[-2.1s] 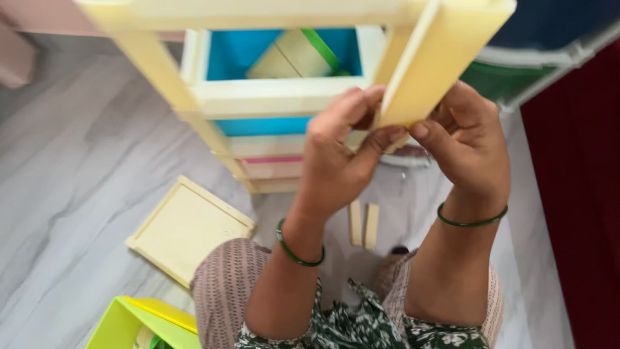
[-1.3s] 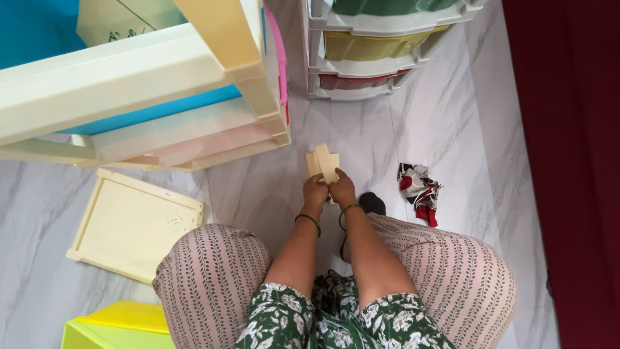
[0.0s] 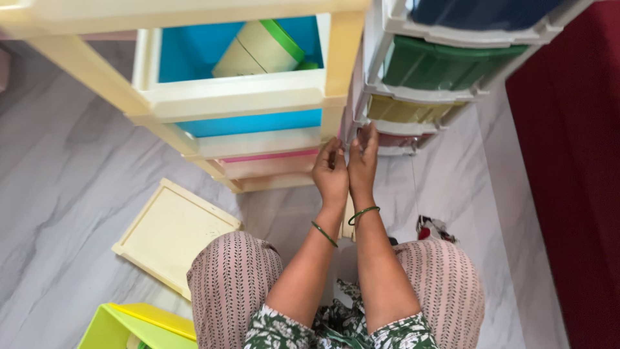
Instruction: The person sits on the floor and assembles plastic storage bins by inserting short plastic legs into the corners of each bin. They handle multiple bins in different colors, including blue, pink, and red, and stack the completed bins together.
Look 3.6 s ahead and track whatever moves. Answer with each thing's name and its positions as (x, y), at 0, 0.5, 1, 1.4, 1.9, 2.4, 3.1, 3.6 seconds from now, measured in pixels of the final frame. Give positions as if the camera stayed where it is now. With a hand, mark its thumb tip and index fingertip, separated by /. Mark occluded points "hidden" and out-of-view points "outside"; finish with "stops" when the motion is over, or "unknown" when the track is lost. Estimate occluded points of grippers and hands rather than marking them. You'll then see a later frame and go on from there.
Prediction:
cream plastic drawer rack with blue, pink and red bins: (247, 107) (257, 107) (263, 103) (275, 108) (283, 99) (291, 107) (282, 116) (282, 107)
cream rectangular open frame: (184, 12) outside outside outside outside outside outside outside
short cream plastic leg: (342, 53) (351, 67) (258, 119) (250, 124) (221, 123) (176, 104) (137, 94) hidden
short cream plastic leg: hidden outside (359, 21) (391, 24) (387, 15) (373, 48) (348, 73) (306, 64)
left hand: (338, 149)/(336, 140) (292, 95)/(222, 99) (242, 95)/(177, 87) (215, 86)/(179, 67) (235, 117)/(205, 82) (182, 100)/(180, 65) (121, 72)/(110, 34) (99, 47)/(77, 3)
right hand: (356, 141)/(373, 124) (346, 73)/(341, 62) (269, 148)/(272, 115) (300, 115)/(302, 122) (378, 37)/(390, 12) (358, 73)/(380, 49) (354, 85)/(374, 61) (381, 23)/outside

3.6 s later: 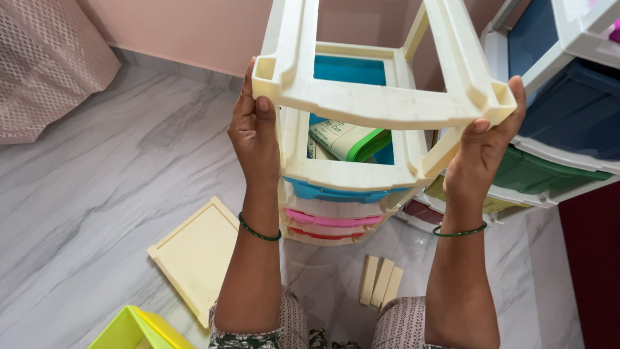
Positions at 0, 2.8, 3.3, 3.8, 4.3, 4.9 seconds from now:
cream rectangular open frame: (378, 44) hidden (183, 166) (107, 263) (155, 238) (167, 259)
left hand: (266, 97)/(253, 64) (163, 55)/(150, 92) (54, 298)/(9, 272) outside outside/(127, 339) outside
right hand: (482, 122)/(512, 88) (510, 45)/(503, 38) (294, 163)/(303, 136) (214, 259)/(215, 246) (242, 248)/(242, 238) (235, 253)/(235, 238)

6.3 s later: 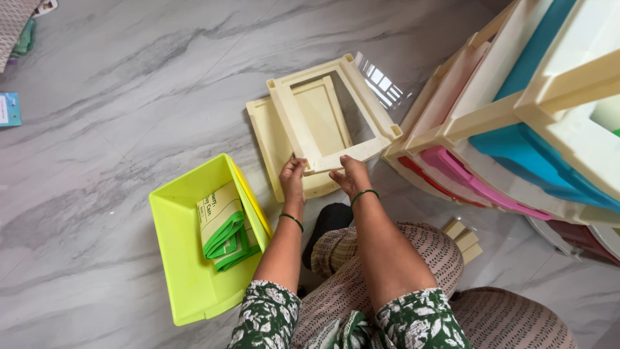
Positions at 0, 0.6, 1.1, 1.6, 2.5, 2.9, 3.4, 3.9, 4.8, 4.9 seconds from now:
cream rectangular open frame: (332, 111) (334, 108) (340, 106) (338, 107) (346, 106) stops
cream flat plastic lid: (298, 138) (298, 138) (289, 147) (277, 165) stops
short cream plastic leg: (581, 85) (581, 85) (581, 85) (581, 85) (581, 85) (581, 85) outside outside outside outside
left hand: (303, 161)/(300, 158) (258, 178)/(237, 165) (292, 206)/(273, 189) (311, 182)/(293, 175) (332, 146)/(327, 138) (485, 142)/(487, 111) (602, 89)/outside outside outside outside
right hand: (343, 157)/(343, 155) (346, 154)/(346, 154) (349, 151)/(350, 153) (351, 153)/(351, 157) (348, 131)/(347, 128) (500, 146)/(496, 113) outside outside outside outside

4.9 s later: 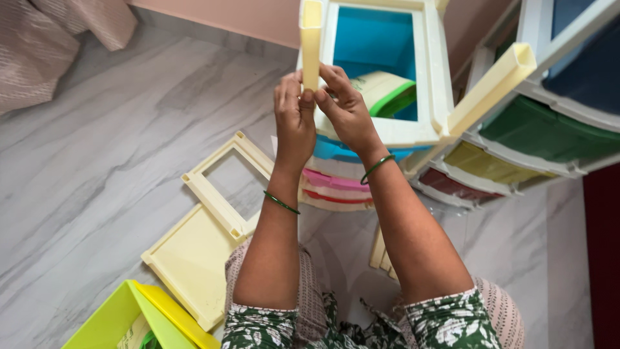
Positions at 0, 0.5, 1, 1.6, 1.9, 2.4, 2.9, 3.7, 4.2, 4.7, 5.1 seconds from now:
short cream plastic leg: (310, 48) (500, 149) (431, 198) (384, 235) (383, 236) (386, 243) (390, 251) stops
short cream plastic leg: (489, 89) (489, 89) (489, 89) (489, 89) (489, 89) (489, 89) (478, 100) (486, 100) (507, 90) (537, 160) (415, 230)
left hand: (311, 86)/(310, 70) (461, 180)/(456, 154) (430, 217)/(428, 205) (380, 254)/(381, 243) (381, 253)/(374, 239) (430, 190)/(433, 182) (455, 144)/(462, 101) (453, 135)/(467, 99) (470, 138)/(489, 100) (497, 196)/(500, 176) (407, 248)/(405, 238)
right hand: (313, 93)/(311, 61) (455, 184)/(466, 158) (430, 221)/(427, 220) (378, 253)/(380, 248) (376, 255)/(386, 255) (438, 182)/(445, 171) (478, 122)/(461, 102) (469, 124)/(471, 99) (489, 124)/(492, 96) (501, 188)/(507, 170) (412, 243)/(413, 240)

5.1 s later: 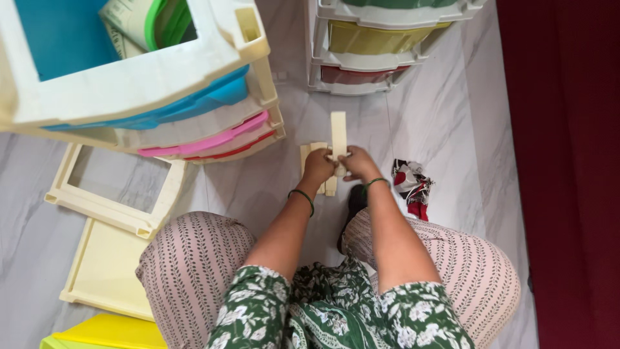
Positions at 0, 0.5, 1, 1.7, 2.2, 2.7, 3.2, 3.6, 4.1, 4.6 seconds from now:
cream plastic drawer rack with blue, pink and red bins: (145, 82) (145, 82) (145, 82) (159, 69) (140, 52) (107, 46) (105, 62) (118, 70) (120, 76) (120, 91)
short cream plastic leg: (339, 141) (333, 159) (329, 166) (320, 184) stops
left hand: (337, 163)/(333, 153) (331, 181)/(330, 173) (320, 145)/(322, 138) (149, 72)/(29, 109) (72, 51)/outside (185, 95)/(118, 69) (104, 126)/(67, 92) (63, 140)/(38, 97) (19, 125)/outside (194, 49)/outside
right hand: (339, 157)/(341, 152) (337, 178)/(335, 168) (322, 130)/(331, 118) (293, 58)/(277, 51) (208, 138)/(210, 102) (213, 68)/(209, 28) (175, 120)/(160, 89) (242, 33)/outside (235, 77)/(267, 35) (256, 26)/(242, 3)

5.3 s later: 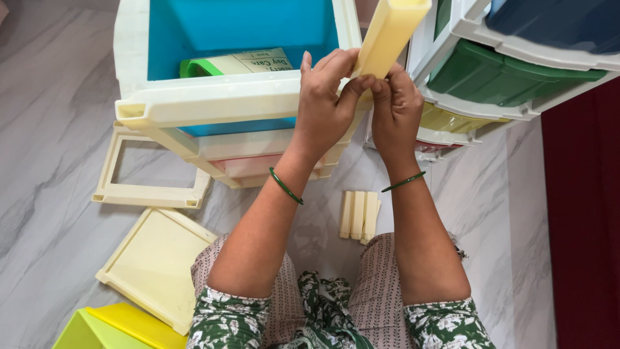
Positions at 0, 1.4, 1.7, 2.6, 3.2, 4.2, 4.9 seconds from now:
cream plastic drawer rack with blue, pink and red bins: (247, 97) (247, 97) (247, 97) (247, 97) (252, 97) (267, 90) (263, 85)
short cream plastic leg: (387, 41) (385, 177) (364, 202) (365, 201) hidden hidden hidden
left hand: (368, 75)/(366, 56) (383, 188)/(378, 175) (364, 216)/(360, 208) (360, 207)/(358, 201) (338, 136)/(313, 123) (268, 88)/(184, 80) (282, 130)/(219, 112)
right hand: (374, 75)/(371, 64) (382, 200)/(387, 183) (364, 226)/(370, 213) (351, 216)/(368, 194) (342, 123)/(359, 94) (290, 178)/(297, 157) (372, 71)/(388, 45)

